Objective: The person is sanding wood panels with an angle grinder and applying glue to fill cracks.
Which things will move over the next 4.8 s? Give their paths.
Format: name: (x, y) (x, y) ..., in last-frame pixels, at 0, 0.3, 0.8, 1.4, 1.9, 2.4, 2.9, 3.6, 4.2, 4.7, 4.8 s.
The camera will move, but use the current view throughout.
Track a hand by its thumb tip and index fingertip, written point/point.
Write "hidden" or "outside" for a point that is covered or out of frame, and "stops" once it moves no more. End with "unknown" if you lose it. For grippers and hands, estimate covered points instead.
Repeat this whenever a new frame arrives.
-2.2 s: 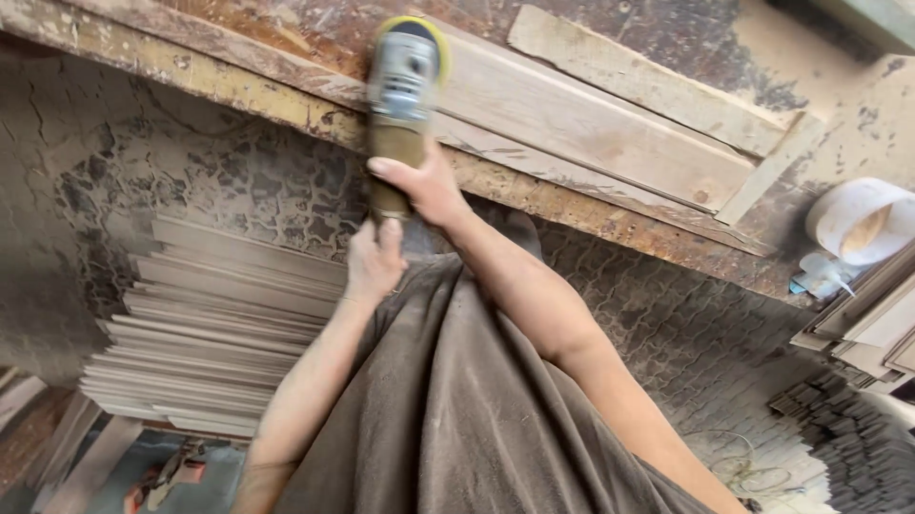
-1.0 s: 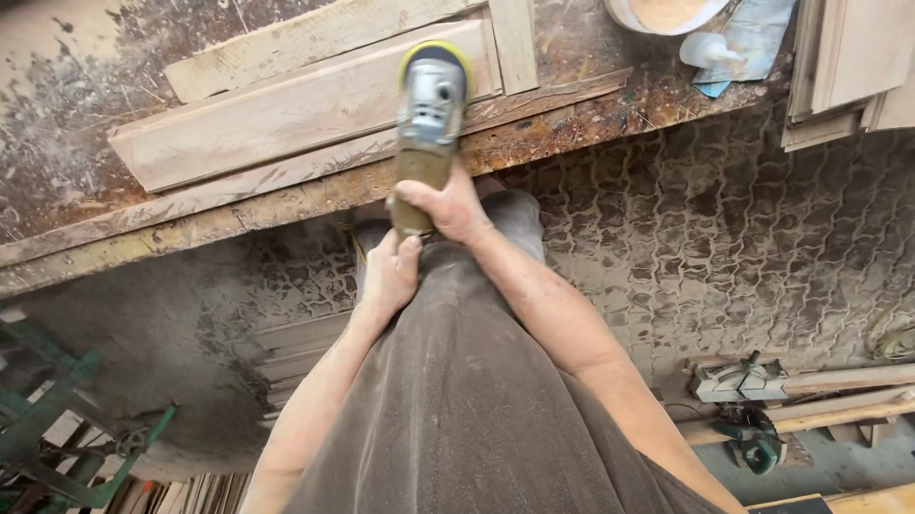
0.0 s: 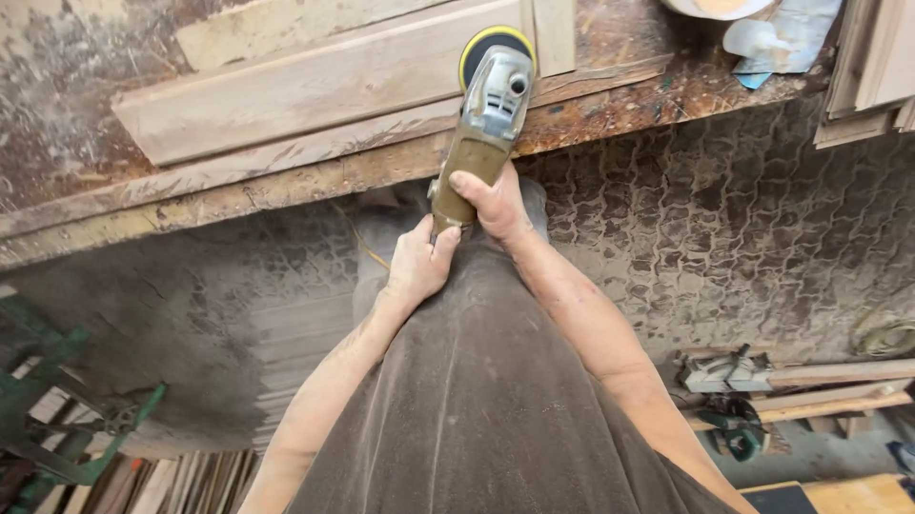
angle grinder with yellow sanding disc: (483, 136) (387, 157) (169, 219) (361, 176) (376, 162) (145, 216) (257, 181) (520, 158) (360, 194) (134, 223) (119, 204)
long pale wood panel: (322, 80) (322, 80) (322, 80) (322, 80) (322, 80) (322, 80) (322, 80) (322, 80) (327, 78) (4, 106) outside
left hand: (450, 229)/(442, 222) (380, 247)/(376, 239) (227, 291)/(264, 290) (360, 261)/(362, 249) (368, 253)/(366, 248) (212, 288)/(247, 292) (285, 264)/(312, 266) (364, 174)/(333, 163) (232, 131)/(207, 101) outside outside
right hand: (448, 184)/(445, 163) (355, 203)/(356, 191) (160, 269)/(182, 220) (335, 227)/(346, 191) (351, 209)/(352, 191) (147, 266)/(158, 217) (245, 235)/(258, 186) (487, 201)/(476, 164) (333, 216)/(335, 175) (120, 240)/(132, 208) (118, 230)/(126, 204)

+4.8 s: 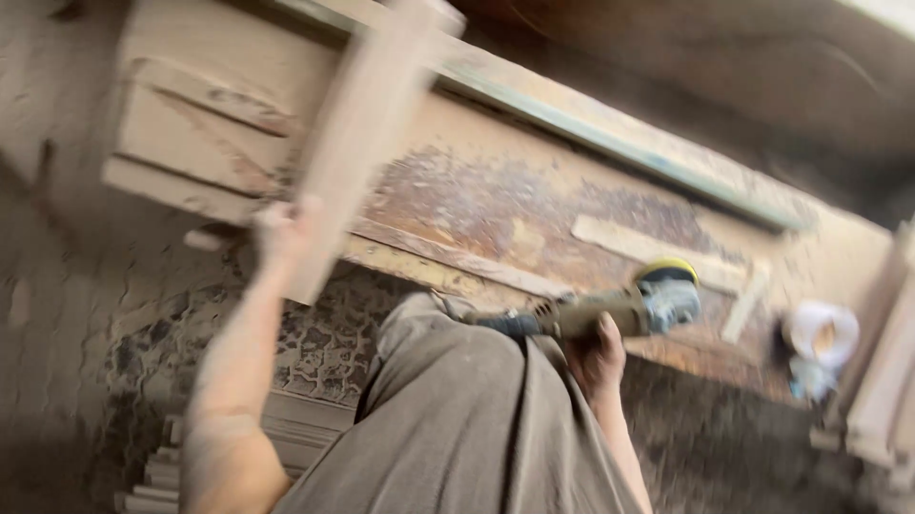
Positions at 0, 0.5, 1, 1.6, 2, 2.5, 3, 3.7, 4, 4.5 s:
angle grinder with yellow sanding disc: (618, 313) (605, 315) (633, 316) (658, 353) (662, 362) (612, 375) (592, 364) (589, 315) (508, 257) (505, 277)
short wood panel with a knot: (886, 378) (886, 378) (886, 378) (908, 351) (902, 326) (653, 293) (642, 286) stops
left hand: (310, 198)/(301, 229) (380, 193)/(373, 188) (592, 321)/(601, 319) (633, 367)/(616, 344) (635, 384)/(621, 358) (590, 397)/(579, 369) (572, 389)/(558, 364) (575, 349)/(559, 319) (486, 289)/(477, 275) (519, 309)/(502, 288)
right hand: (605, 323)/(592, 308) (580, 322)/(576, 298) (625, 346)/(619, 352) (851, 398)/outside (872, 398)/outside (688, 349)/(695, 295) (692, 327)/(704, 292) (592, 354)/(586, 332) (697, 375)/(697, 371) (792, 372)/(803, 374)

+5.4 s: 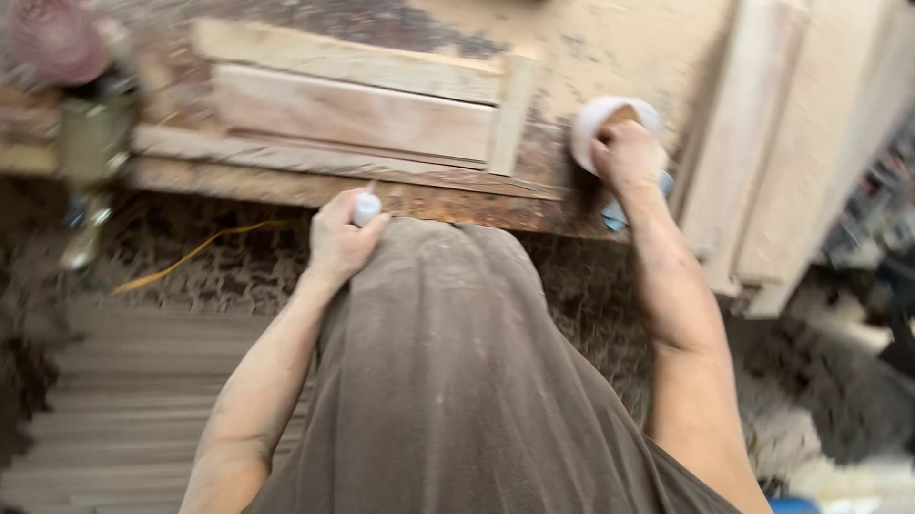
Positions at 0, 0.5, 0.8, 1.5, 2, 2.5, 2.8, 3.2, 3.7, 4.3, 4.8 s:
small white glue bottle: (366, 207) (319, 229) (292, 231) (277, 148) (302, 142) (303, 138) (283, 145) (272, 166) (249, 189) (227, 189) (219, 186)
left hand: (384, 215)/(367, 195) (338, 231)/(320, 216) (311, 234)/(292, 220) (287, 148)/(281, 159) (313, 143)/(305, 163) (312, 139)/(304, 158) (296, 146)/(290, 168) (286, 166)/(281, 181) (264, 190)/(257, 197) (242, 194)/(231, 204) (236, 185)/(228, 194)
right hand: (597, 142)/(596, 137) (468, 136)/(473, 137) (326, 117)/(322, 95) (311, 181)/(318, 115) (397, 206)/(401, 147) (530, 155)/(538, 132) (621, 139)/(621, 134) (615, 135)/(620, 141) (331, 112)/(344, 106) (306, 179)/(313, 107) (279, 182)/(286, 98)

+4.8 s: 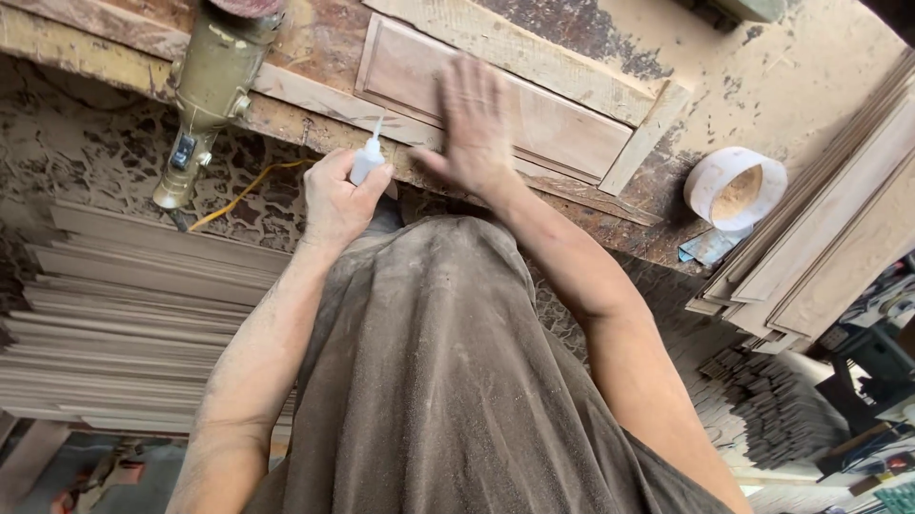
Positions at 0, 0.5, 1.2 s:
small white glue bottle: (367, 163) (442, 124) (504, 177)
left hand: (387, 167)/(371, 171) (455, 131)/(437, 141) (507, 188)/(494, 180)
right hand: (405, 159)/(440, 72) (539, 256)/(589, 225) (522, 217)/(530, 193)

